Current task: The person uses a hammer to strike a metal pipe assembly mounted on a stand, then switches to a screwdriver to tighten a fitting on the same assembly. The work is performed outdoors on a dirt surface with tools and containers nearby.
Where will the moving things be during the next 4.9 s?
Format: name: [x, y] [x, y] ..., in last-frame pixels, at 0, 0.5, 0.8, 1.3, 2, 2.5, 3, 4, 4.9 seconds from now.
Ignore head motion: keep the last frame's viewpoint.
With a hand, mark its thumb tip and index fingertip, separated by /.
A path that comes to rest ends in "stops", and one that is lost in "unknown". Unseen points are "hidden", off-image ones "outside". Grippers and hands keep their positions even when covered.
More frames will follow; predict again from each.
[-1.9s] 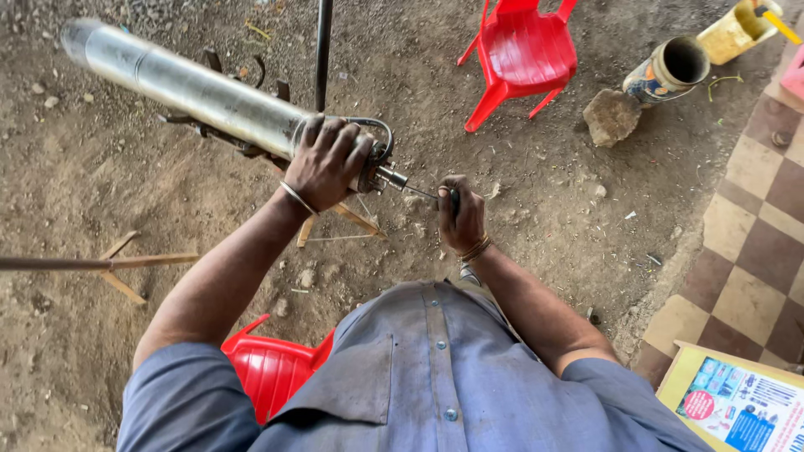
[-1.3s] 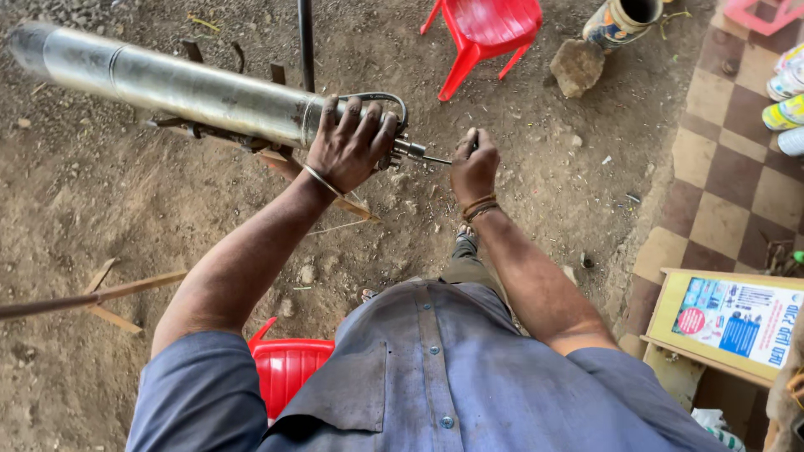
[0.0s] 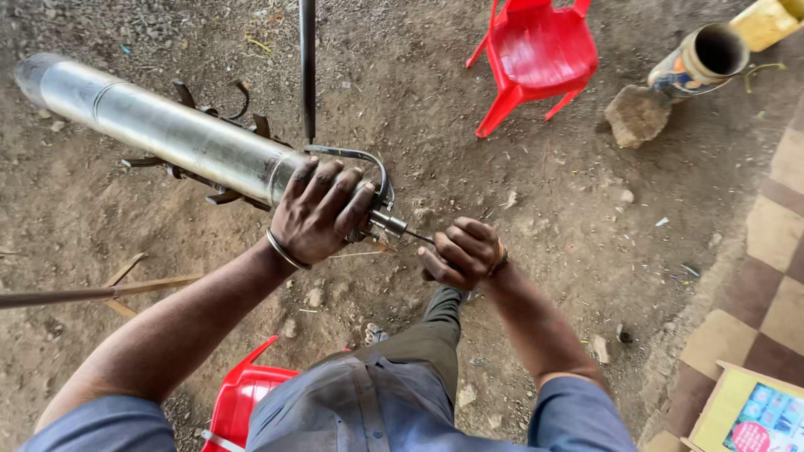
blue T-handle screwdriver: [430, 241] [437, 243] [443, 248] [437, 258] [368, 306] [335, 319] [340, 306] [342, 303] [435, 298]
left hand: [364, 204]/[368, 181] [367, 209]/[369, 184] [366, 210]/[370, 184] [371, 216]/[377, 179] [362, 309]/[358, 312] [339, 325]/[336, 330] [346, 313]/[347, 314] [347, 313]/[348, 318] [406, 297]/[388, 276]
right hand: [423, 264]/[429, 248] [455, 242]/[442, 243] [456, 242]/[450, 245] [432, 252]/[432, 250] [403, 256]/[410, 238] [404, 191]/[407, 220] [407, 198]/[406, 228] [399, 191]/[398, 221] [441, 303]/[438, 288]

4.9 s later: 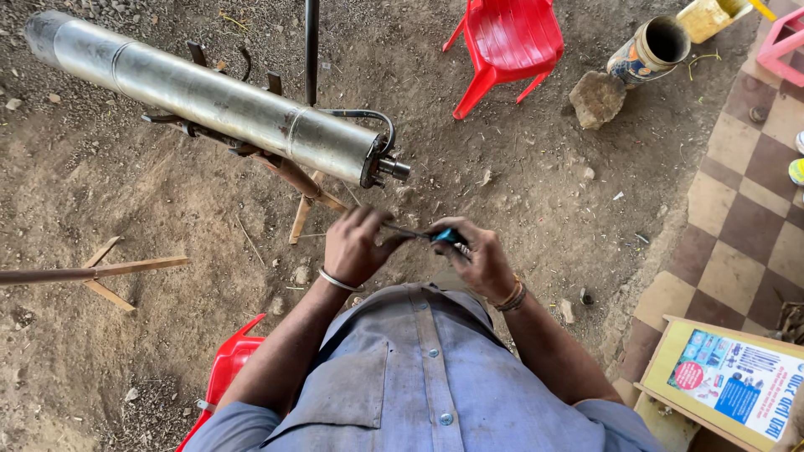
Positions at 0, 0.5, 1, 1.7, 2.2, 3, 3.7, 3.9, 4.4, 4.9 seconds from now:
blue T-handle screwdriver: [431, 236] [439, 210] [420, 206] [435, 207] [439, 206] [439, 202] [435, 196] [437, 196] [431, 212] [419, 196]
left hand: [406, 235]/[389, 219] [381, 190]/[392, 186] [377, 187]/[390, 183] [399, 191]/[407, 189] [401, 185]/[406, 186] [410, 191]/[422, 188] [362, 155]/[375, 118] [363, 171]/[378, 128] [369, 176]/[379, 128] [375, 169]/[374, 126]
right hand: [436, 241]/[434, 227] [441, 223]/[444, 206] [438, 228]/[429, 217] [456, 216]/[466, 184] [458, 197]/[458, 179] [448, 206]/[451, 198] [453, 170]/[447, 179] [459, 156]/[452, 182] [407, 224]/[439, 187] [422, 207]/[419, 203]

